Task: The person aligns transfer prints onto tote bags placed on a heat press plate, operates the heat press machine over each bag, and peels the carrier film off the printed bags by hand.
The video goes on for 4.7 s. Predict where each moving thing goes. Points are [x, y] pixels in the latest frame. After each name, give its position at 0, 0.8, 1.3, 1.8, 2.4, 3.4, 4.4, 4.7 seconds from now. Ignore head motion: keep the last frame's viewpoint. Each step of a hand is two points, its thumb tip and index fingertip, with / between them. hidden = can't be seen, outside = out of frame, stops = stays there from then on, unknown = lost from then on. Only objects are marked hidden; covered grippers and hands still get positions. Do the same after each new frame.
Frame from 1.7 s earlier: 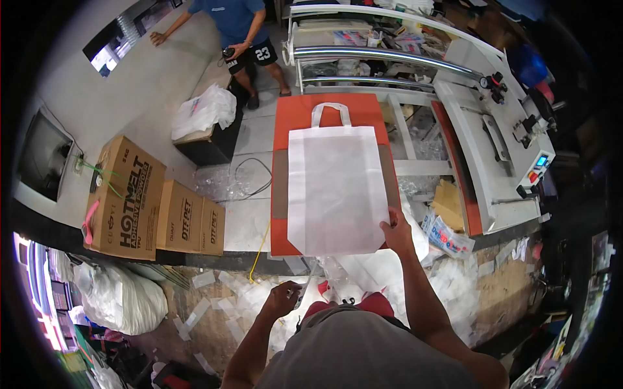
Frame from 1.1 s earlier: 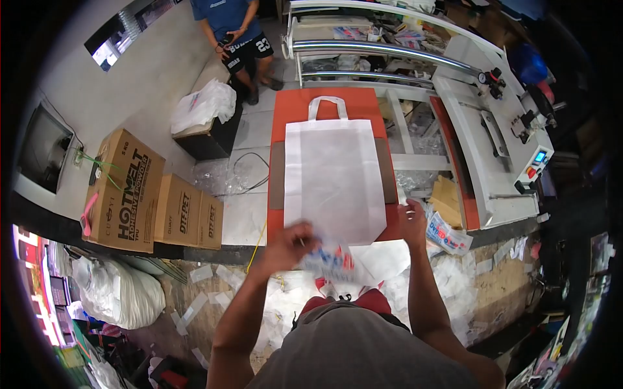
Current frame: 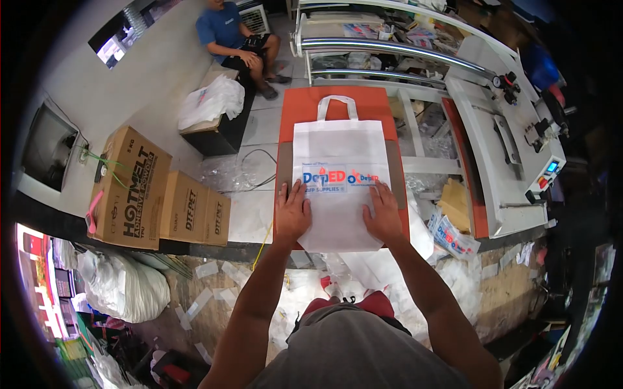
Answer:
white heat press head: [504, 154] [504, 154] [511, 152] [495, 151] [453, 170] [427, 223] stops
white tote bag: hidden hidden hidden hidden hidden [415, 276] [387, 242] [385, 242]
left hand: [306, 199]/[304, 183] [305, 201]/[303, 183] [253, 282]/[251, 279] [277, 307]/[277, 310] [326, 314]/[327, 314] [395, 388]/[395, 386] [432, 365]/[429, 366] [429, 377]/[425, 378]
right hand: [367, 205]/[374, 186] [378, 203]/[384, 187] [530, 194]/[536, 193] [514, 191]/[517, 192] [461, 208]/[462, 199] [449, 280]/[450, 278] [411, 223]/[416, 217] [410, 220]/[415, 218]

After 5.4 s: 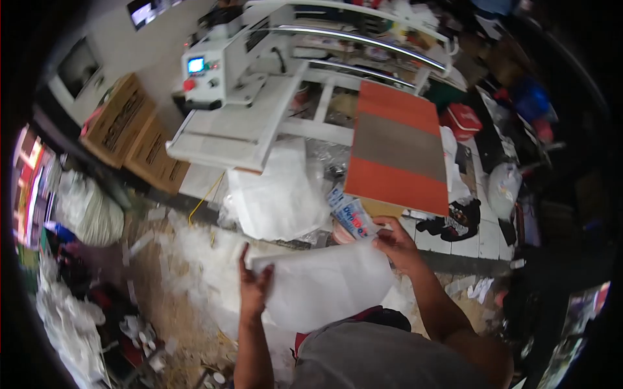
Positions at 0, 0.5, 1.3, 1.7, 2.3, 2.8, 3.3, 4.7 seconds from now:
white tote bag: [326, 284] [486, 54] [402, 153] [403, 154] [401, 153] [399, 154] [402, 153] [399, 158]
left hand: [271, 266]/[249, 243] [459, 1]/outside [374, 146]/[373, 134] [376, 147]/[376, 135] [401, 164]/[404, 149] [400, 163]/[402, 148] [393, 159]/[394, 146] [314, 260]/[312, 260]
right hand: [373, 242]/[375, 224] [563, 106]/[568, 96] [437, 166]/[438, 159] [438, 167]/[440, 162] [404, 144]/[402, 141] [403, 132]/[402, 128] [439, 165]/[441, 161] [381, 239]/[385, 235]

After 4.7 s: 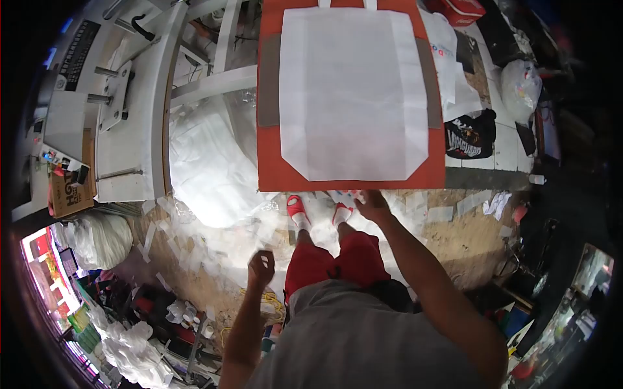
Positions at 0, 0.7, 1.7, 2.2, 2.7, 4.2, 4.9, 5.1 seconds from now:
white heat press head: [112, 102] [112, 102] [112, 102] [112, 102] [112, 102] [150, 95] [302, 49] [325, 30]
DepED transfer film: [352, 195] [335, 201] [351, 74] [353, 76] [352, 74] [352, 74] hidden hidden
left hand: [270, 253]/[268, 253] [258, 270]/[256, 266] [300, 54]/[290, 43] [310, 109]/[303, 81] [308, 110]/[301, 82] [231, 269]/[232, 266] [222, 238]/[223, 236] [205, 234]/[206, 228]
right hand: [355, 198]/[360, 191] [333, 186]/[335, 178] [410, 101]/[416, 78] [403, 109]/[410, 87] [402, 111]/[410, 88] [99, 186]/[92, 176] [222, 157]/[242, 159] [253, 149]/[269, 154]

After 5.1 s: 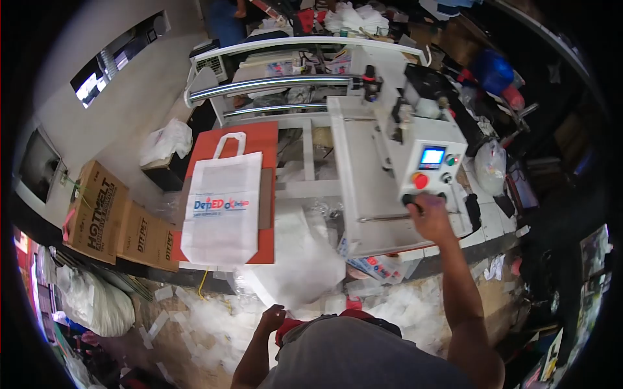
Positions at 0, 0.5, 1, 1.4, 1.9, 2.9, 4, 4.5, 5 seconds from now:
DepED transfer film: [220, 205] [220, 205] [220, 205] [214, 202] [164, 247] hidden hidden hidden hidden
white tote bag: hidden hidden hidden hidden hidden [291, 272] [101, 153] [214, 207] [207, 204]
left hand: [283, 309]/[282, 306] [233, 300]/[234, 297] [233, 216]/[230, 207] [231, 201]/[229, 192] [159, 259]/[152, 256] [247, 329]/[244, 325] [80, 168]/[69, 160] [185, 218]/[185, 207] [193, 205]/[193, 194]
right hand: [411, 205]/[416, 206] [431, 203]/[431, 194] [251, 219]/[263, 199] [251, 220]/[263, 202] [289, 225]/[298, 217] [318, 269]/[321, 264] [158, 131]/[162, 111] [250, 215]/[248, 208] [234, 199]/[234, 191]

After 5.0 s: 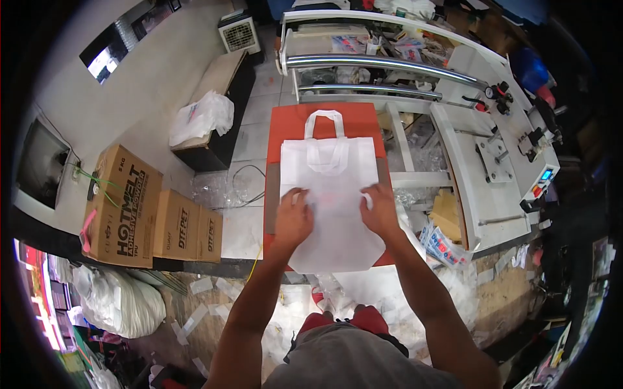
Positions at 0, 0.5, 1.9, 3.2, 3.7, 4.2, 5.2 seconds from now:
left hand: [308, 203]/[305, 189] [327, 206]/[328, 191] [327, 207]/[329, 191] [310, 193]/[306, 177] [312, 194]/[309, 178] [283, 219]/[277, 209] [268, 321]/[265, 318]
right hand: [367, 197]/[367, 188] [331, 173]/[327, 166] [346, 153]/[347, 151] [309, 135]/[308, 134] [314, 154]/[314, 138] [380, 207]/[385, 199] [444, 266]/[446, 267]

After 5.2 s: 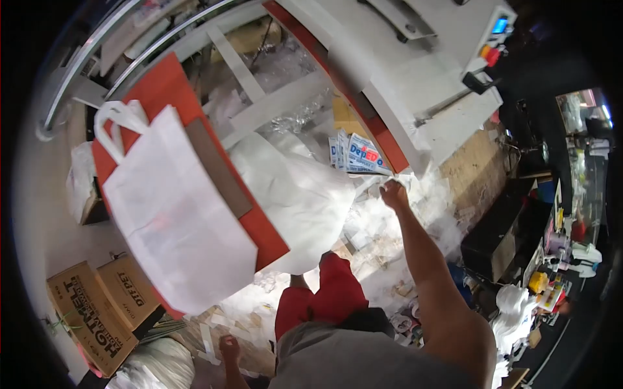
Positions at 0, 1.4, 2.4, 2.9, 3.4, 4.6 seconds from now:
DepED transfer film: hidden [372, 156] [391, 153] [378, 150] [374, 152] [153, 227]
left hand: [232, 334]/[229, 333] [276, 322]/[273, 321] [276, 314]/[275, 314] [278, 313]/[277, 312] [282, 310]/[280, 308] [127, 235]/[120, 229]
right hand: [380, 185]/[385, 183] [389, 168]/[390, 168] [418, 154]/[418, 149] [413, 143]/[411, 142] [401, 157]/[404, 152] [189, 230]/[176, 212]

